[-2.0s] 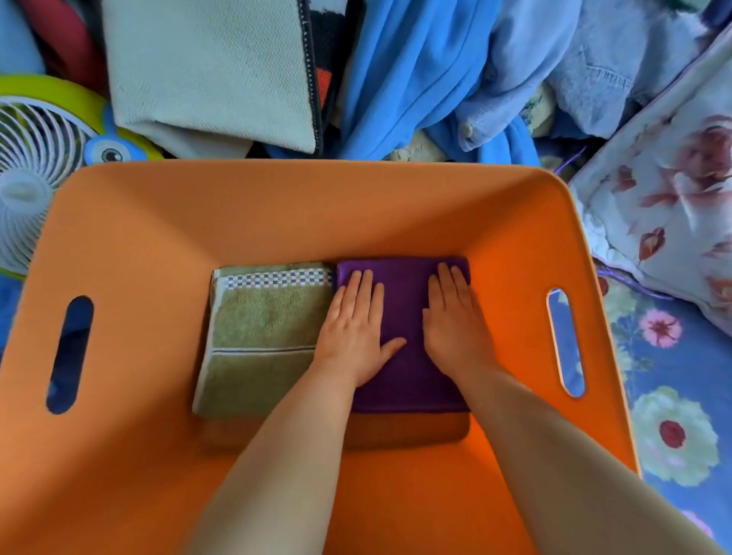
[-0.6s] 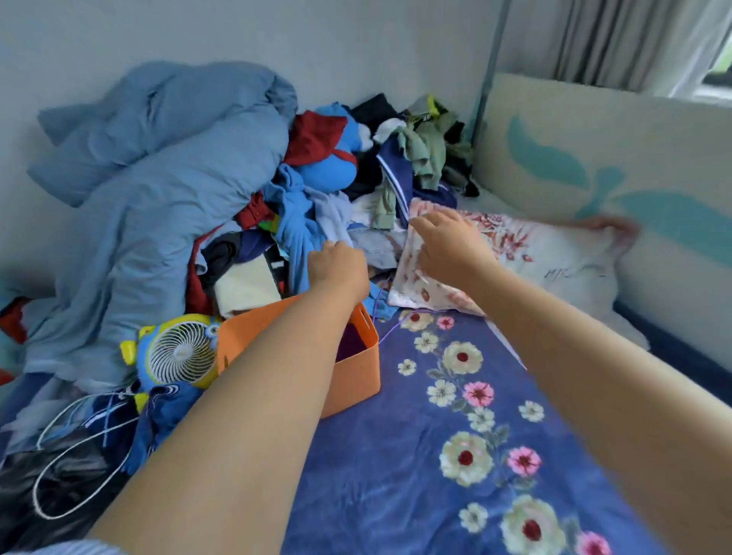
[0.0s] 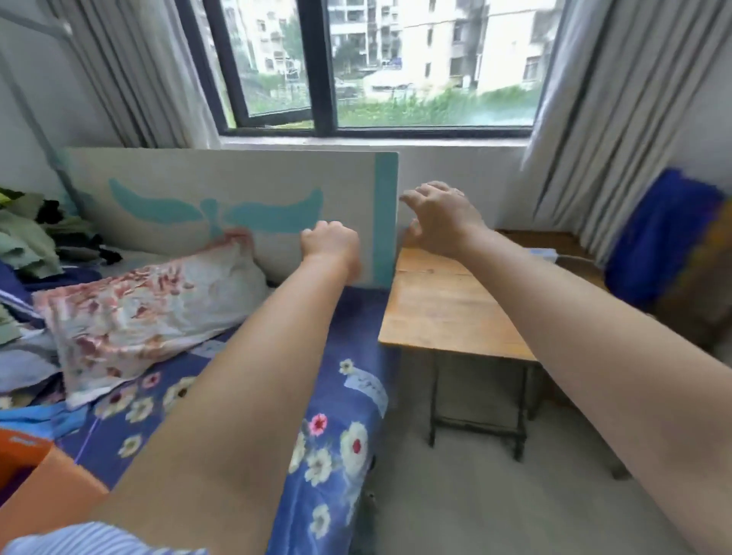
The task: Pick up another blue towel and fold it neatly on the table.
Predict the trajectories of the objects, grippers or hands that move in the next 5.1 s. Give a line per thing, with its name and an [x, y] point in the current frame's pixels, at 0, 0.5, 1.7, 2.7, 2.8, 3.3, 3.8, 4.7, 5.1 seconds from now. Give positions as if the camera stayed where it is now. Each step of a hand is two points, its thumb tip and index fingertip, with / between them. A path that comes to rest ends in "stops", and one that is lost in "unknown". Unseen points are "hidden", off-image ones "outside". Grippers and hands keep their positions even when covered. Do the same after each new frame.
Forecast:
blue towel: [677, 243] [677, 243] [690, 221] [715, 216] [723, 209] [656, 197] [503, 278] [452, 298] [452, 303]
left hand: [345, 252]/[340, 239] [632, 212]/[624, 212] [686, 186]/[691, 184] [721, 170]/[728, 170] [723, 161]/[727, 163] [627, 153]/[629, 158] [480, 215]/[481, 221] [406, 288]/[409, 284] [409, 295]/[409, 297]
right hand: [413, 218]/[405, 196] outside outside outside outside [711, 150]/[706, 150] [556, 213]/[554, 214] [484, 288]/[485, 287] [442, 291]/[437, 290]

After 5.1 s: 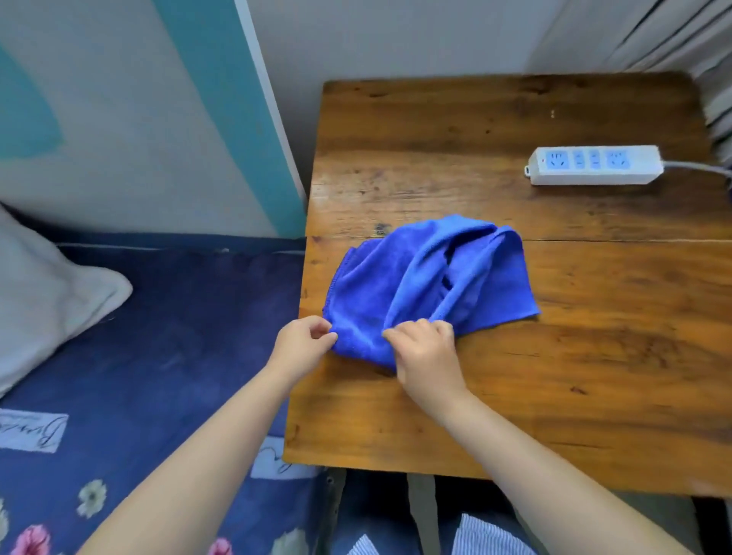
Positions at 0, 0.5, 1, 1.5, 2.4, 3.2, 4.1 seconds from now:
blue towel: [426, 286] [420, 292] [440, 308] [439, 315] [467, 324] [488, 285] [464, 182]
left hand: [332, 334]/[335, 335] [346, 326]/[349, 318] [396, 303]/[391, 312] [387, 319]/[383, 322] [385, 342]/[385, 343] [337, 150]/[352, 147] [337, 161]/[317, 178]
right hand: [406, 348]/[395, 347] [465, 347]/[445, 324] [514, 388]/[504, 386] [465, 400]/[471, 390] [502, 374]/[497, 372] [671, 170]/[689, 165] [655, 123]/[659, 148]

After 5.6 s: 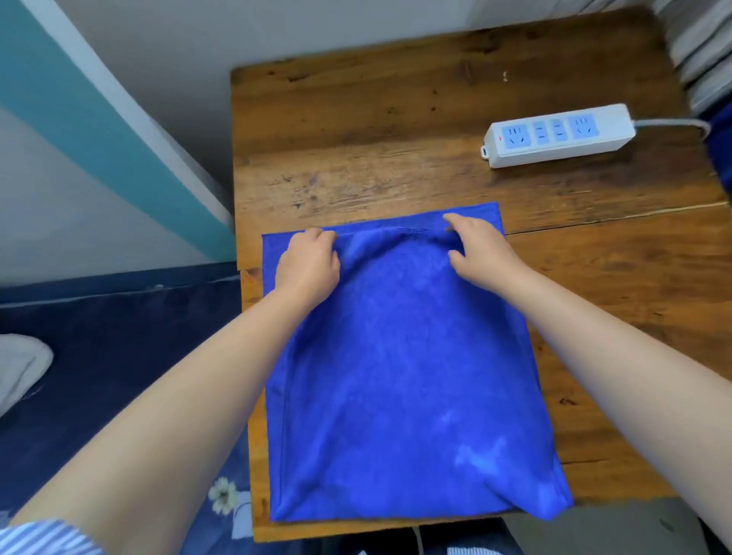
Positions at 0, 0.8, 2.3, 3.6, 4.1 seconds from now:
blue towel: [406, 372] [408, 370] [402, 345] [404, 410] [424, 357]
left hand: [326, 246]/[329, 237] [277, 233]/[273, 240] [256, 237]/[261, 238] [194, 242]/[191, 248] outside
right hand: [455, 246]/[444, 214] [505, 244]/[503, 256] [494, 211]/[487, 206] [598, 241]/[616, 254] outside

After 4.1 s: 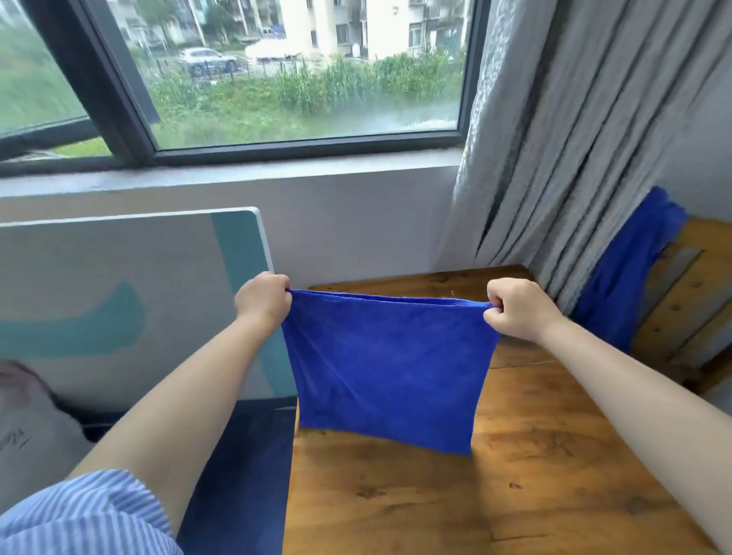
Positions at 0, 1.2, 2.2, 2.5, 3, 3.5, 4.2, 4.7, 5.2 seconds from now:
blue towel: [389, 366] [403, 318] [377, 262] [378, 330] [388, 408] [388, 429] [394, 431] stops
left hand: [272, 289]/[283, 291] [288, 256]/[290, 257] [267, 241]/[272, 243] [291, 357]/[291, 361] [301, 495]/[311, 495] [297, 525]/[303, 533] [348, 378]/[340, 364] [342, 375]/[330, 360] [314, 358]/[317, 354]
right hand: [493, 310]/[502, 308] [528, 250]/[521, 242] [474, 208]/[465, 206] [479, 328]/[472, 326] [510, 476]/[498, 470] [496, 511]/[494, 508] [375, 387]/[376, 365] [430, 356]/[435, 341] [444, 345]/[442, 345]

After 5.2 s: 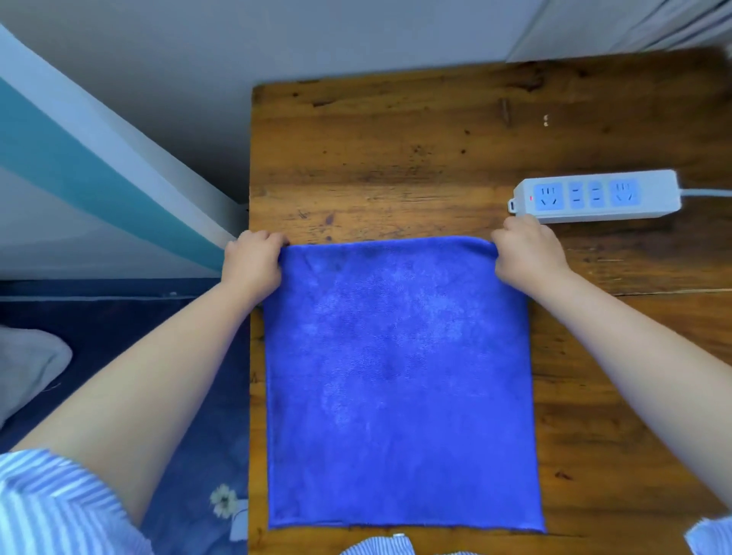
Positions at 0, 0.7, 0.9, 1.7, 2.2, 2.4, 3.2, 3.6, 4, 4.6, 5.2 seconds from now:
blue towel: [400, 383] [399, 470] [400, 494] [404, 492] [402, 481] [403, 500] [398, 448] [408, 456] [417, 453] [450, 479] [427, 528]
left hand: [271, 254]/[280, 240] [230, 421]/[233, 408] [233, 470]/[236, 457] [256, 524]/[258, 530] [266, 545]/[270, 531] outside [328, 419]/[315, 382] [342, 415]/[321, 376] [480, 405]/[476, 370] [545, 392]/[556, 393] [417, 392]/[448, 417]
right hand: [510, 247]/[504, 243] [584, 437]/[573, 430] [590, 502]/[580, 496] [562, 550]/[560, 545] outside/[556, 551] outside/[544, 552] [460, 408]/[478, 366] [531, 443]/[568, 410] [518, 527]/[548, 508] [566, 504]/[574, 499] outside

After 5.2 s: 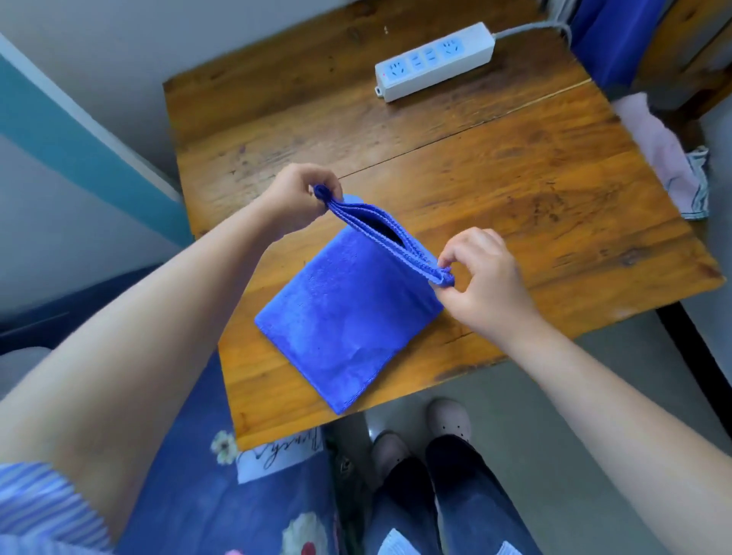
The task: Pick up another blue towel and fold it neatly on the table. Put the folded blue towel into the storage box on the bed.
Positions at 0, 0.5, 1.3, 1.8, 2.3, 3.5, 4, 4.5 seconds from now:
blue towel: [352, 300] [334, 319] [336, 325] [332, 315] [331, 315] outside hidden hidden
left hand: [316, 203]/[338, 203] [246, 307]/[259, 303] [314, 334]/[281, 309] [331, 349]/[313, 333] [362, 384]/[359, 368] outside unknown
right hand: [446, 281]/[442, 273] [349, 399]/[345, 400] [317, 294]/[298, 266] [400, 301]/[386, 277] [391, 317]/[398, 324] outside unknown

